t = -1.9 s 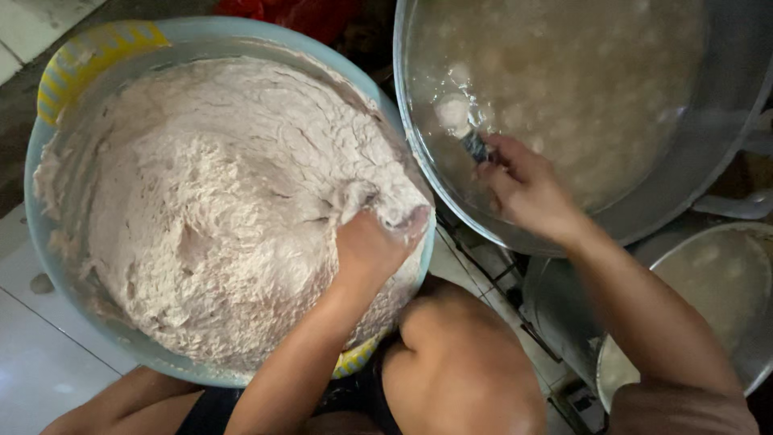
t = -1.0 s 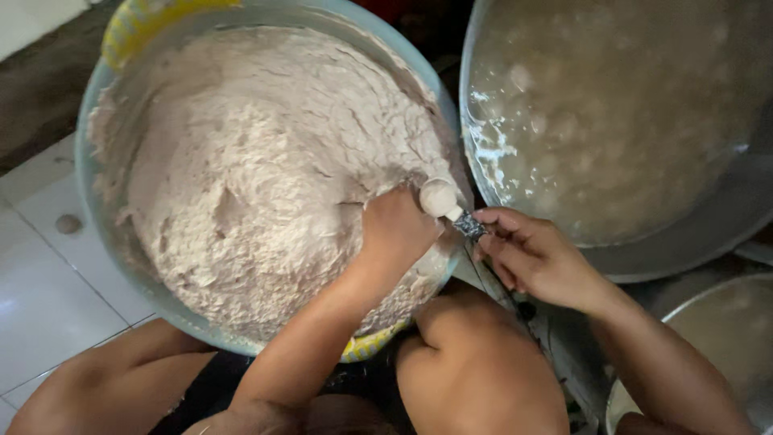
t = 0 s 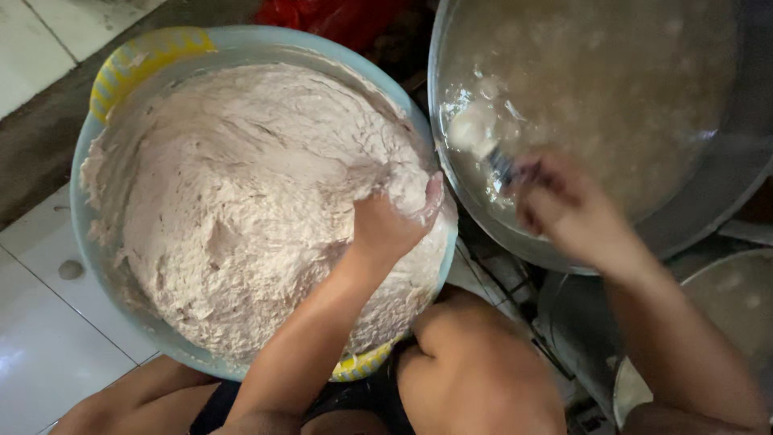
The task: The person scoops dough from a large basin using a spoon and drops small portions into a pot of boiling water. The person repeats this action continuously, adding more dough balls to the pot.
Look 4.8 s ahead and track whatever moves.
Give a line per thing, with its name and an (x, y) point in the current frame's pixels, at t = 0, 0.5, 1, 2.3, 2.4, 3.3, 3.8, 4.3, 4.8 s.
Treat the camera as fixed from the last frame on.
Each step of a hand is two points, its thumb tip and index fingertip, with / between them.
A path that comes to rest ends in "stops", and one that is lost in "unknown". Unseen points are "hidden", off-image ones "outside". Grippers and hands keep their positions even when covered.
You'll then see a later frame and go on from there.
white spoon with dark patterned handle: (493, 155) (453, 190) (493, 148) (449, 217) (443, 223) (455, 204) (470, 148) (487, 172) (451, 212)
left hand: (433, 177)/(411, 162) (428, 191)/(405, 187) (432, 182)/(417, 173) (432, 210)/(422, 190) (431, 209)/(417, 195) (428, 203)/(416, 191) (431, 205)/(406, 202) (429, 202)/(418, 189) (423, 219)/(393, 220)
right hand: (521, 187)/(508, 177) (489, 220)/(467, 198) (519, 185)/(499, 160) (478, 248)/(467, 211) (470, 251)/(456, 218) (484, 234)/(472, 204) (493, 181)/(476, 154) (513, 208)/(501, 184) (482, 236)/(463, 207)

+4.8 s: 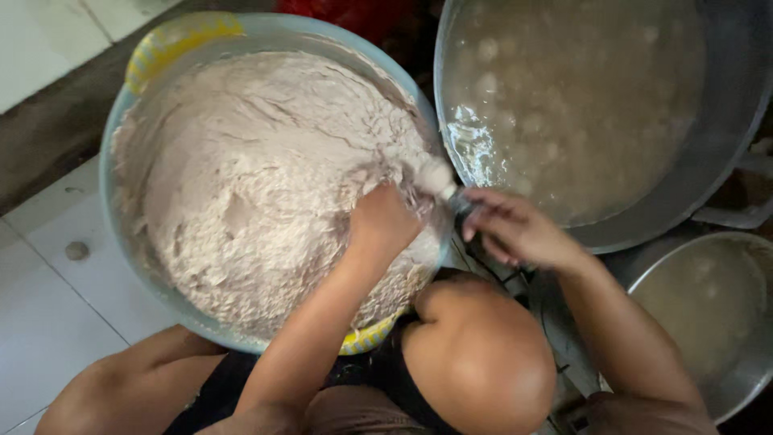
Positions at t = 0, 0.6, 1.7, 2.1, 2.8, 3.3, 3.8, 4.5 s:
white spoon with dark patterned handle: (451, 193) (597, 77) (346, 233) (447, 167) (538, 204) (464, 244) (566, 212) (468, 249)
left hand: (424, 202)/(395, 205) (421, 266)/(408, 260) (383, 299)/(349, 249) (437, 277)/(429, 245) (441, 211)/(423, 208) (445, 236)/(434, 222) (443, 219)/(414, 228) (432, 225)/(414, 226)
right hand: (479, 215)/(461, 190) (595, 89)/(616, 54) (383, 254)/(378, 235) (459, 204)/(455, 164) (546, 242)/(547, 215) (485, 273)/(480, 241) (573, 236)/(583, 203) (489, 277)/(481, 245)

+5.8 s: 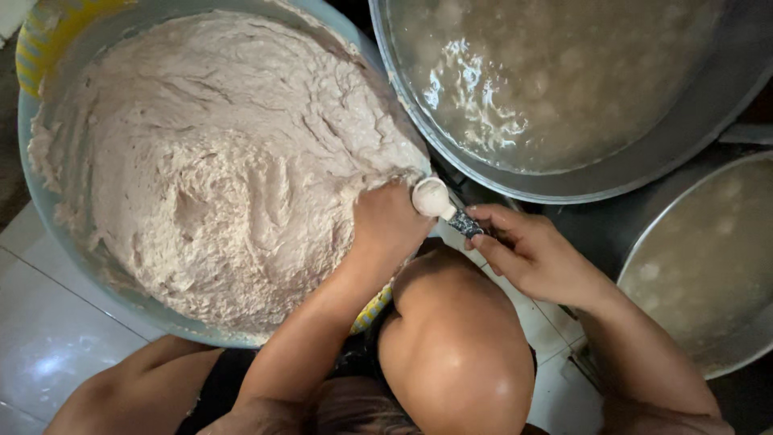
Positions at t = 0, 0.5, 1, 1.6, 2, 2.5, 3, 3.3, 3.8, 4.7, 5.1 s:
white spoon with dark patterned handle: (453, 215) (567, 166) (454, 218) (565, 159) (455, 213) (584, 120) (523, 164) (485, 190) (452, 219) (463, 212) (505, 192)
left hand: (432, 209)/(415, 194) (428, 186)/(415, 174) (438, 204)/(428, 190) (426, 187)/(408, 174) (436, 198)/(426, 184) (410, 120)/(386, 116) (428, 151)/(392, 161) (422, 178)/(406, 169) (430, 199)/(408, 197) (440, 202)/(426, 190) (431, 197)/(388, 203)
right hand: (477, 240)/(466, 212) (571, 185)/(583, 157) (474, 244)/(465, 211) (566, 190)/(572, 163) (479, 241)/(467, 204) (573, 165)/(566, 136) unknown

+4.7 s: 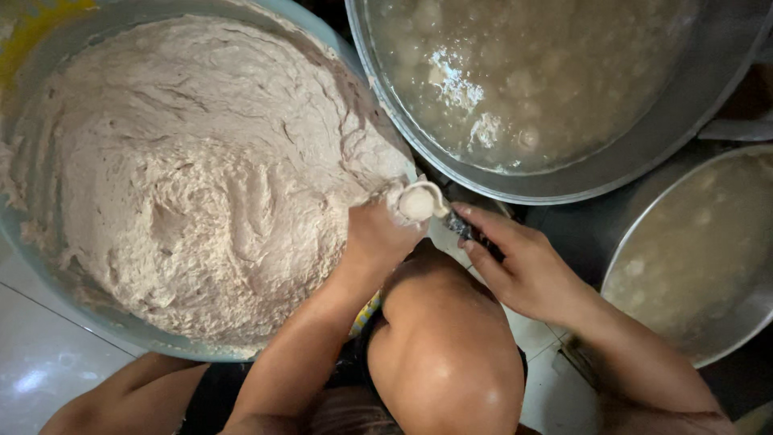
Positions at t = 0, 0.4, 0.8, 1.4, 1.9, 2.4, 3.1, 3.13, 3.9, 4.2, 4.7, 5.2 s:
white spoon with dark patterned handle: (448, 216) (489, 194) (511, 184) (464, 203) (565, 139) (444, 215) (583, 74) (581, 67) (470, 156) (517, 92) (433, 203) (469, 72)
left hand: (426, 205)/(411, 194) (416, 200)/(374, 207) (422, 190)/(411, 189) (420, 203)/(398, 199) (419, 186)/(406, 183) (424, 206)/(405, 195) (414, 183)/(405, 175) (416, 183)/(408, 179) (417, 188)/(389, 191) (419, 185)/(400, 172) (416, 195)/(407, 178) (239, 142)/(204, 182)
right hand: (469, 247)/(460, 207) (507, 232)/(500, 194) (525, 218)/(520, 186) (493, 225)/(477, 202) (566, 178)/(565, 154) (468, 239)/(451, 209) (568, 105)/(576, 77) (568, 115)/(574, 89) (494, 187)/(484, 161) (525, 124)/(531, 91) (460, 230)/(450, 199) (492, 98)/(479, 80)

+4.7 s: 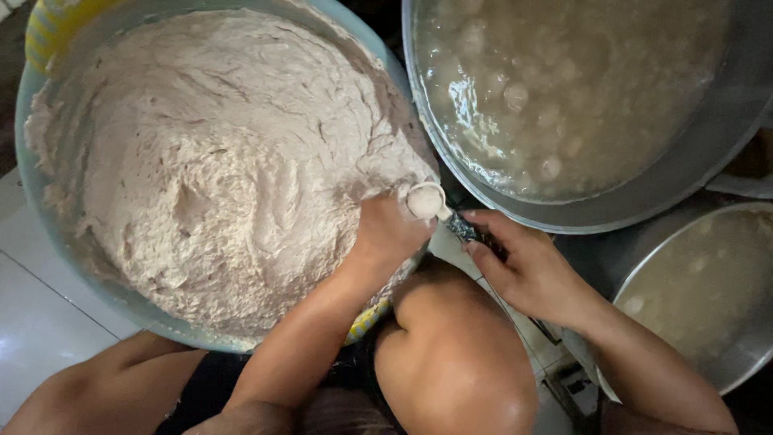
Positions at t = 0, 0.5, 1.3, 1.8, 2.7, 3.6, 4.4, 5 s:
white spoon with dark patterned handle: (451, 219) (499, 100) (488, 153) (449, 176) (451, 187) (484, 170) (586, 74) (448, 208)
left hand: (433, 210)/(426, 192) (267, 136)/(223, 170) (427, 155)/(412, 146) (423, 170)/(401, 168) (430, 178)/(417, 166) (428, 171)/(413, 162) (433, 182)/(416, 175) (427, 198)/(421, 182)
right hand: (474, 248)/(467, 217) (518, 127)/(507, 108) (524, 177)/(513, 158) (486, 204)/(467, 168) (477, 216)/(466, 182) (514, 196)/(499, 171) (589, 111)/(594, 78) (474, 235)/(460, 199)

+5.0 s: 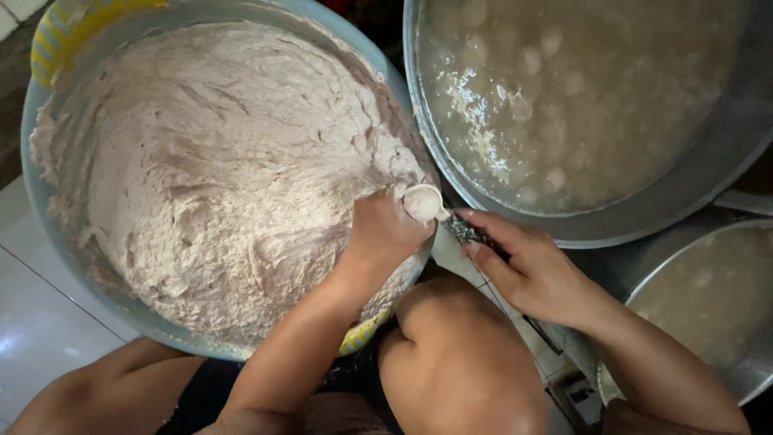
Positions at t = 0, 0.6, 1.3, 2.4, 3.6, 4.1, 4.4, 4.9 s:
white spoon with dark patterned handle: (449, 220) (610, 52) (469, 180) (472, 172) (611, 26) (437, 195) (497, 114) (483, 151)
left hand: (429, 209)/(423, 193) (426, 188)/(382, 187) (415, 168)/(396, 150) (392, 152)/(382, 132) (413, 161)/(400, 159) (425, 182)/(410, 161) (426, 176)/(396, 158) (422, 163)/(403, 160)
right hand: (475, 248)/(462, 212) (601, 83)/(620, 44) (507, 204)/(493, 181) (495, 208)/(483, 178) (594, 79)/(607, 60) (468, 221)/(454, 191) (518, 155)/(506, 132) (518, 183)/(505, 160)

